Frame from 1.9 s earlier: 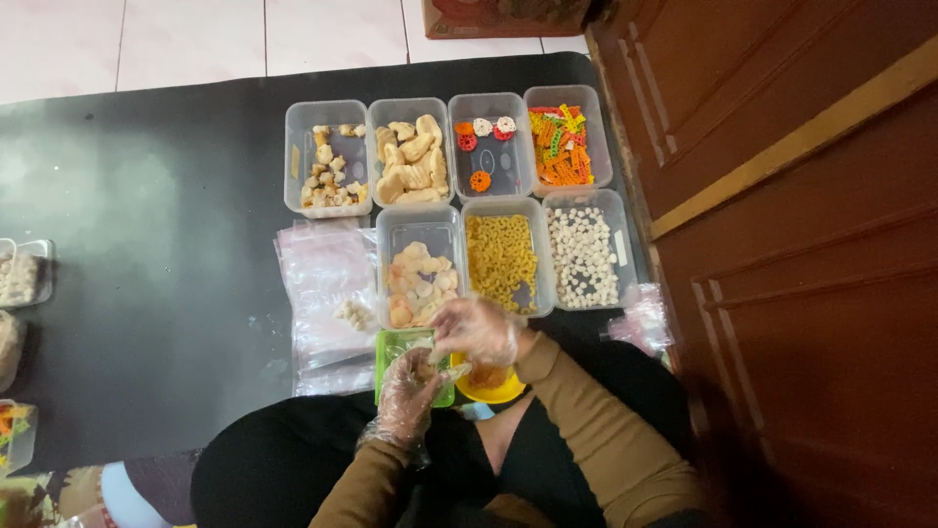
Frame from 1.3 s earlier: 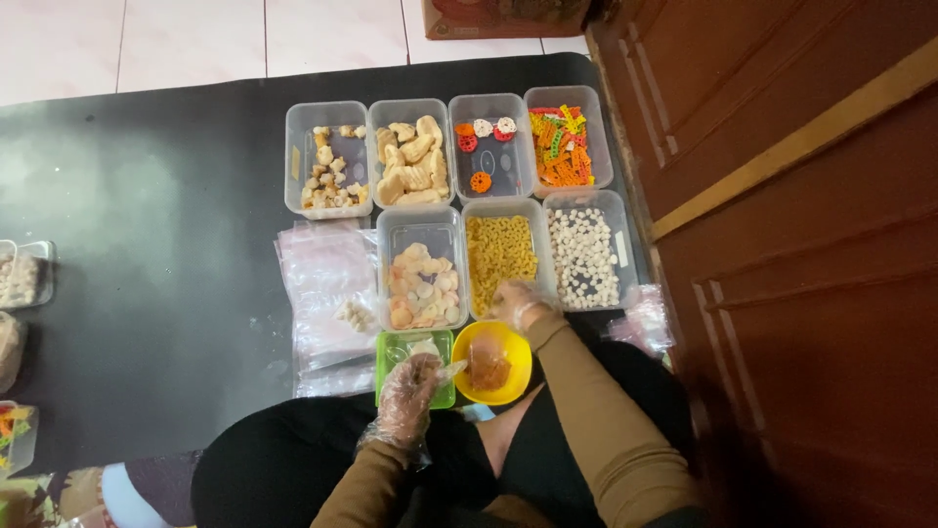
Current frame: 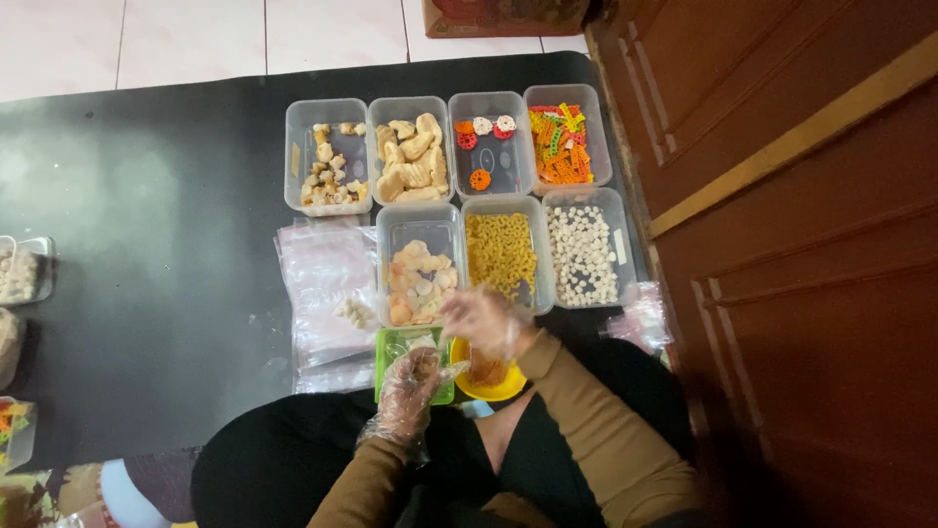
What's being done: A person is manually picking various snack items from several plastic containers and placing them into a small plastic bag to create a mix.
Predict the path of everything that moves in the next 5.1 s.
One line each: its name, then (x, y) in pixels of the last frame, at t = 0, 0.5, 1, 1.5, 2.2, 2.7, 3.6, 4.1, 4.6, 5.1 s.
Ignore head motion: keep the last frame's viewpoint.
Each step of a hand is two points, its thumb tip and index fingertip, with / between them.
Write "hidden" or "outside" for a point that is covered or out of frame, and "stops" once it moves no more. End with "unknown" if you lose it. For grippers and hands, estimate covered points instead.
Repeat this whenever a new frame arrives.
right hand: (446, 332)/(442, 310) (494, 298)/(507, 290) (491, 299)/(494, 290) (460, 313)/(453, 306) (487, 318)/(493, 307) (455, 319)/(454, 302) (490, 309)/(494, 303) (437, 353)/(434, 348) (425, 372)/(417, 368) (483, 316)/(491, 301)

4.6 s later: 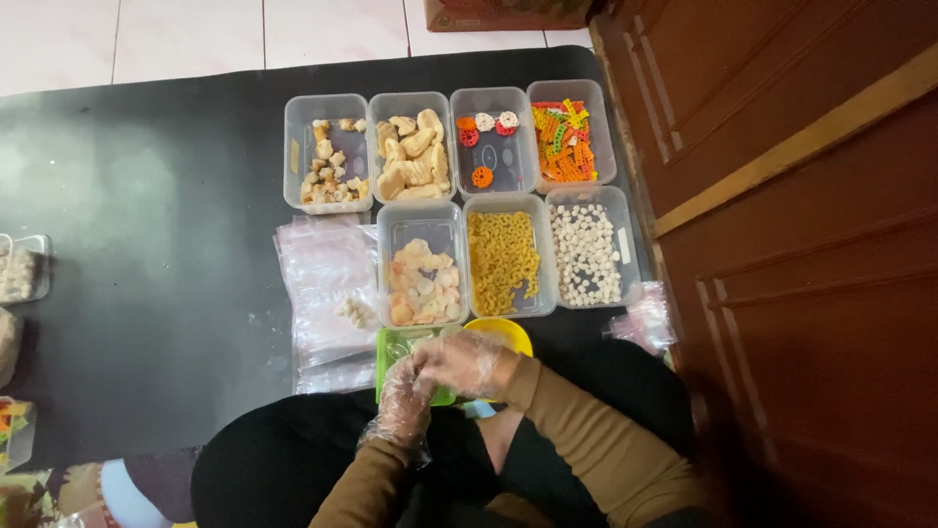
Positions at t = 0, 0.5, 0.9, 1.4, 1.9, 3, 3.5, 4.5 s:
small clear bag of yellow macaroni: (422, 361) (427, 367) (429, 366) (429, 365) (428, 366) (427, 364) (426, 367) (466, 348)
left hand: (435, 379)/(439, 355) (436, 377)/(442, 368) (443, 383)/(434, 357) (440, 379)/(437, 359) (440, 379)/(436, 360) (441, 379)/(432, 356) (443, 380)/(433, 357) (482, 361)/(469, 333)
right hand: (427, 373)/(418, 369) (485, 315)/(493, 299) (486, 306)/(489, 293) (448, 318)/(448, 313) (486, 313)/(494, 300) (474, 301)/(481, 286) (506, 280)/(495, 282) (515, 303)/(513, 291)

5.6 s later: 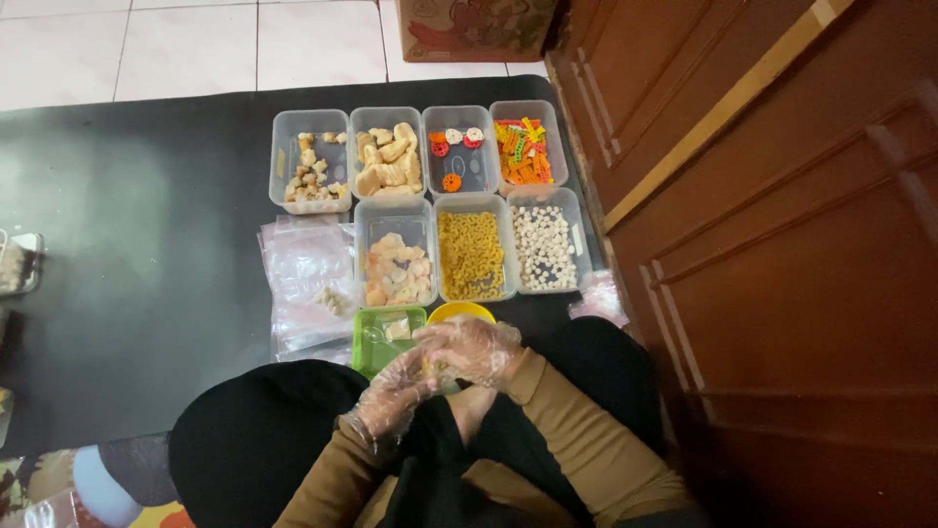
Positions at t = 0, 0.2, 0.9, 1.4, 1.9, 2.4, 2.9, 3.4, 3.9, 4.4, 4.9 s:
small clear bag of yellow macaroni: (431, 367) (427, 358) (424, 361) (420, 361) (418, 366) (417, 368) (419, 368) (419, 373) (346, 333) (337, 273) (337, 273)
left hand: (443, 391)/(435, 344) (437, 394)/(426, 345) (436, 384)/(429, 350) (433, 370)/(424, 346) (423, 362)/(420, 356) (422, 367)/(419, 355) (427, 362)/(421, 360) (426, 360)/(426, 360) (343, 316)/(332, 318) (277, 303)/(274, 297) (289, 326)/(264, 332)
right hand: (433, 360)/(415, 332) (437, 351)/(423, 316) (437, 358)/(432, 351) (430, 366)/(422, 358) (423, 363)/(423, 336) (423, 357)/(425, 355) (422, 354)/(427, 359) (418, 358)/(428, 361) (440, 316)/(441, 320) (447, 302)/(448, 300) (455, 289)/(457, 290)

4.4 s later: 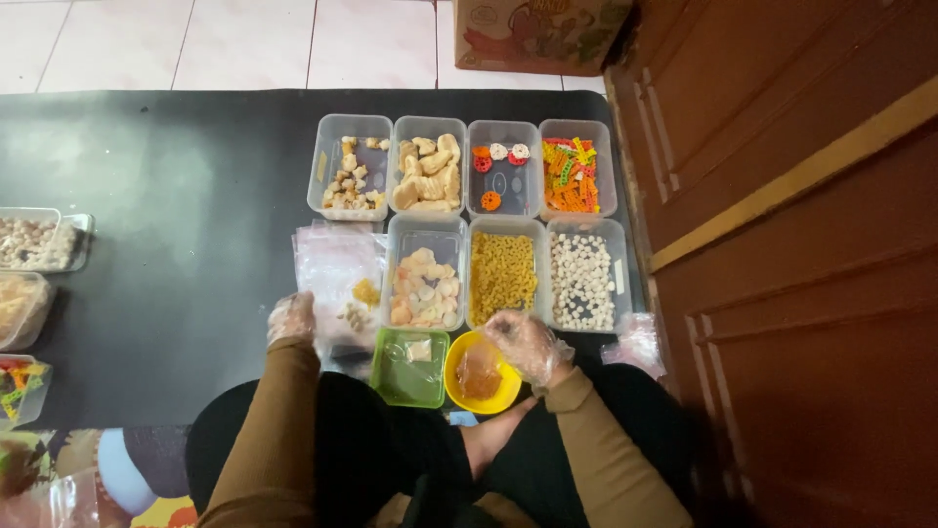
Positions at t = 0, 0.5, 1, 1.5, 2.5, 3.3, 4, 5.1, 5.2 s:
larger clear plastic bag: hidden (319, 308) (315, 301) (399, 319) (477, 366) (478, 356) (471, 340) (439, 316) (423, 302)
left hand: (312, 305)/(310, 297) (321, 330)/(296, 333) (279, 301)/(275, 303) (381, 356)/(382, 347) (473, 405)/(489, 385) (478, 416)/(483, 390) (461, 403)/(451, 386) (429, 371)/(433, 378) (428, 367)/(431, 374)
right hand: (483, 330)/(484, 326) (493, 317)/(494, 317) (491, 320)/(491, 320) (493, 325)/(465, 334) (481, 383)/(472, 383) (472, 407)/(486, 400) (466, 398)/(468, 400) (464, 370)/(459, 361) (461, 361)/(455, 345)

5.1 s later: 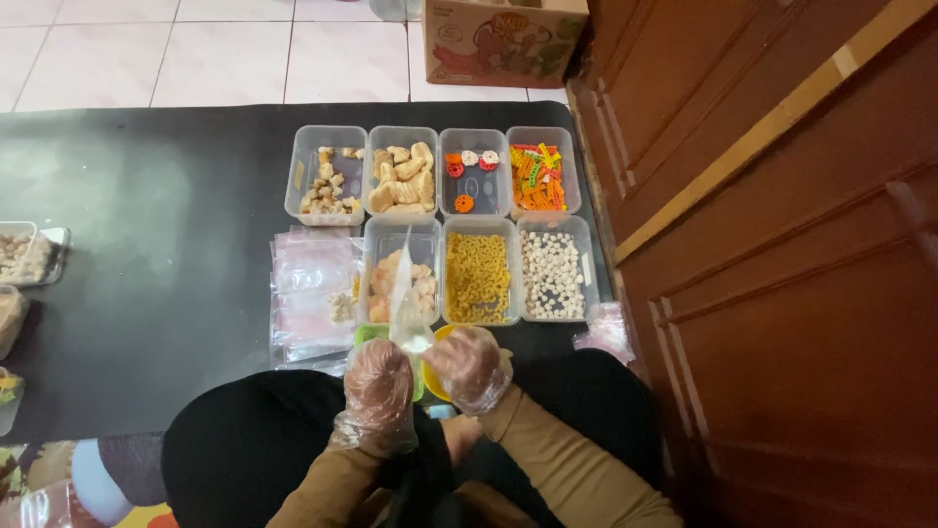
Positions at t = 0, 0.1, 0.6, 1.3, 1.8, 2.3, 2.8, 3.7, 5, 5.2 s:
larger clear plastic bag: (407, 305) (393, 293) (418, 302) (501, 345) (464, 364) (454, 367) (448, 367) (384, 351) (267, 247) (266, 245)
left hand: (399, 356)/(402, 362) (398, 355)/(401, 359) (453, 377)/(463, 381) (520, 420)/(524, 415) (439, 326)/(415, 322) (416, 333)/(405, 335) (401, 344)/(399, 339) (338, 324)/(361, 320) (256, 257)/(278, 242) (256, 256)/(274, 239)
right hand: (433, 356)/(427, 348) (431, 349)/(425, 335) (425, 357)/(415, 275) (477, 311)/(475, 288) (415, 334)/(411, 321) (412, 366)/(395, 350) (415, 372)/(407, 350) (411, 380)/(392, 363) (331, 177)/(336, 175) (348, 202)/(349, 203)

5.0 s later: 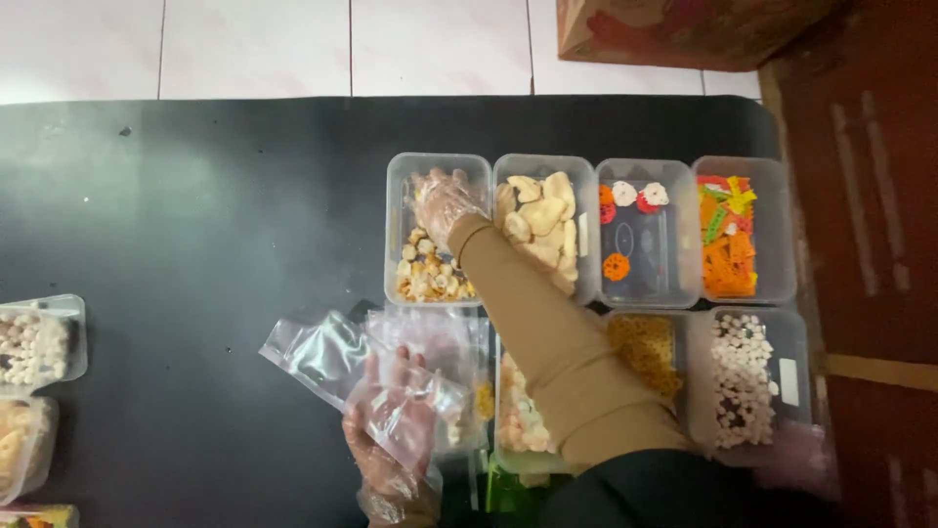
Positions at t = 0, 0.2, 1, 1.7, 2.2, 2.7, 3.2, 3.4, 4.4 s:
handful of white and brown snack cubes: (437, 198) (439, 214) (395, 394) (334, 367) (327, 361) (322, 355) (326, 353) (327, 354) (319, 354)
left hand: (356, 414)/(373, 354) (353, 404)/(369, 355) (347, 392)/(356, 354) (322, 389)/(370, 358) (330, 396)/(369, 352) (317, 389)/(360, 347) (331, 394)/(360, 347) stops
right hand: (421, 205)/(424, 193) (438, 229)/(438, 228) (464, 376)/(457, 340) (431, 252)/(429, 250) (421, 394)/(427, 387) (421, 248)/(407, 243) (418, 413)/(419, 396) (439, 267)/(432, 249) (435, 324)/(431, 308)

